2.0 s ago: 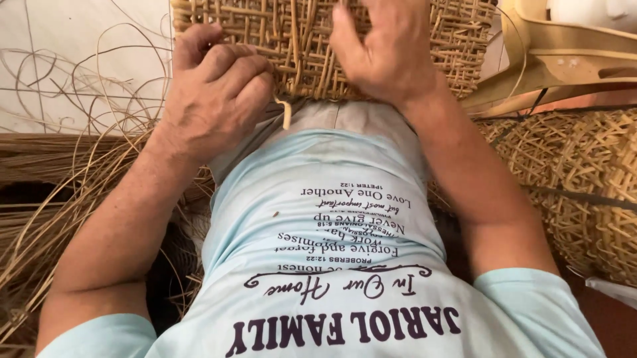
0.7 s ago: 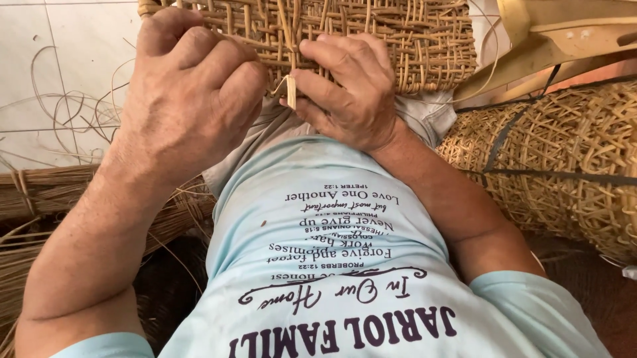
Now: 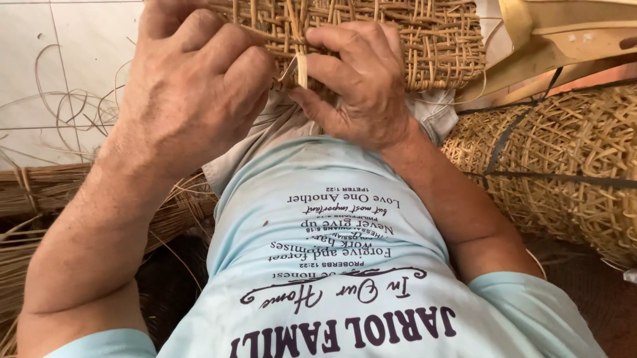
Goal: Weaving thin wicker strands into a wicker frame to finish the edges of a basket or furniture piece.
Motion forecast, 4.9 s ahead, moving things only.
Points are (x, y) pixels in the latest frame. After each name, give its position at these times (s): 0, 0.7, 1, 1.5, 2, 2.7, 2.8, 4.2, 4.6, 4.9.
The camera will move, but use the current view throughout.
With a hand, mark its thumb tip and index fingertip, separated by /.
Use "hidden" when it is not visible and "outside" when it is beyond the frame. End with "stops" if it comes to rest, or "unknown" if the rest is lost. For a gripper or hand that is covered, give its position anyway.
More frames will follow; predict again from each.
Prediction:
woven wicker panel: (328, 22) (329, 32) (335, 38) (336, 40) (332, 38) stops
thin wicker binding strand: (300, 66) (250, 73) (261, 65) (267, 47) (270, 59) (260, 53) (259, 53) (267, 115) (265, 116) (278, 120)
left hand: (271, 58)/(259, 65) (260, 84)/(252, 78) (261, 87)/(251, 81) (263, 96)/(245, 80) (264, 99)/(256, 78) (260, 96)/(254, 90) (260, 97)/(254, 89) (261, 104)/(247, 91) (260, 103)/(244, 97) (261, 103)/(243, 100)
right hand: (290, 84)/(294, 63) (250, 92)/(260, 81) (262, 74)/(275, 78) (267, 67)/(268, 65) (271, 63)/(267, 60) (269, 59)/(276, 41) (269, 60)/(264, 45) (263, 111)/(261, 99) (265, 116)/(264, 104) (267, 111)/(267, 106)

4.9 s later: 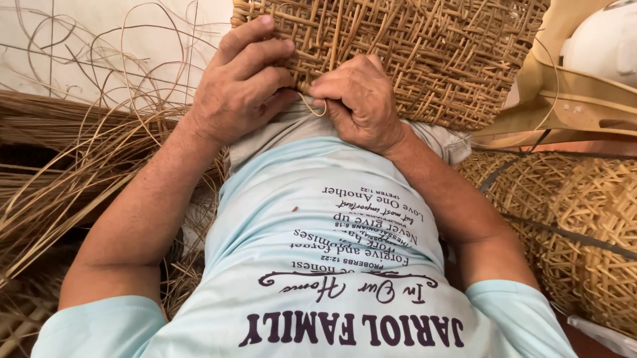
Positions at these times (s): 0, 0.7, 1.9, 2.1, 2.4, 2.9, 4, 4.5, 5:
thin wicker binding strand: (317, 111) (318, 112) (318, 102) (316, 103) (320, 96) (319, 100) (312, 95) (319, 99) (323, 94)
left hand: (299, 90)/(284, 82) (299, 87)/(297, 67) (296, 88)/(297, 67) (297, 84)/(305, 53) (300, 75)/(299, 51) (303, 77)/(296, 53) (306, 71)/(303, 55) (302, 78)/(305, 55) (305, 65)/(305, 53)
right hand: (308, 100)/(310, 96) (311, 102)/(312, 95) (318, 84)/(313, 79) (326, 85)/(313, 80) (324, 80)/(316, 76) (318, 85)/(315, 84) (316, 87)/(313, 85) (325, 79)/(323, 91) (331, 81)/(327, 90)

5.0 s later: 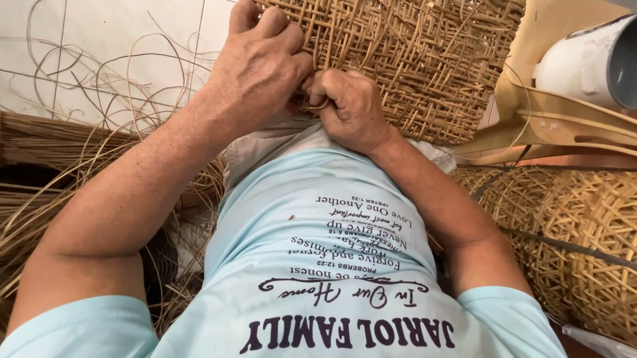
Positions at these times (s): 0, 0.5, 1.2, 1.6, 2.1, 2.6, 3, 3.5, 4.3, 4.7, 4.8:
thin wicker binding strand: (317, 107) (313, 115) (316, 113) (311, 118) (307, 119) (310, 117) (311, 122) (308, 127) (310, 121) (307, 126) (302, 130)
left hand: (300, 81)/(299, 70) (297, 86)/(298, 69) (300, 88)/(298, 70) (302, 83)/(298, 71) (297, 84)/(296, 70) (295, 92)/(298, 69) (291, 90)/(296, 70) (296, 95)/(298, 73) (300, 98)/(299, 75) (297, 93)/(299, 80) (302, 76)/(297, 78)
right hand: (324, 95)/(319, 103) (318, 93)/(310, 97) (325, 98)/(313, 95) (313, 103)/(304, 101) (310, 101)/(305, 103) (311, 97)/(306, 97) (321, 103)/(310, 103) (311, 106)/(306, 106) (319, 100)/(310, 98) (316, 104)/(309, 105) (316, 104)/(310, 105)

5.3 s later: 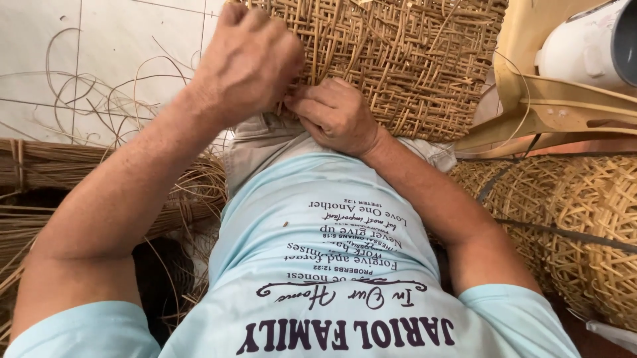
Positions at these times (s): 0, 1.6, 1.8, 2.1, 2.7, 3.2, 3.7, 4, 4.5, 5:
woven wicker panel: (362, 53) (363, 39) (355, 37) (365, 36) stops
thin wicker binding strand: (293, 87) (291, 32) (289, 30) (299, 19) (287, 29) (287, 29) (287, 35) stops
left hand: (299, 45)/(287, 51) outside outside (267, 28)/(265, 18) (276, 39)/(276, 32) (273, 35)/(276, 31) stops
right hand: (299, 104)/(290, 103) (296, 40)/(305, 50) (300, 48)/(296, 46) (316, 37)/(312, 4) (299, 33)/(290, 28) (297, 31)/(291, 30) (296, 46)/(287, 38) (300, 55)/(288, 50) (298, 62)/(288, 58) (293, 52)/(287, 48)

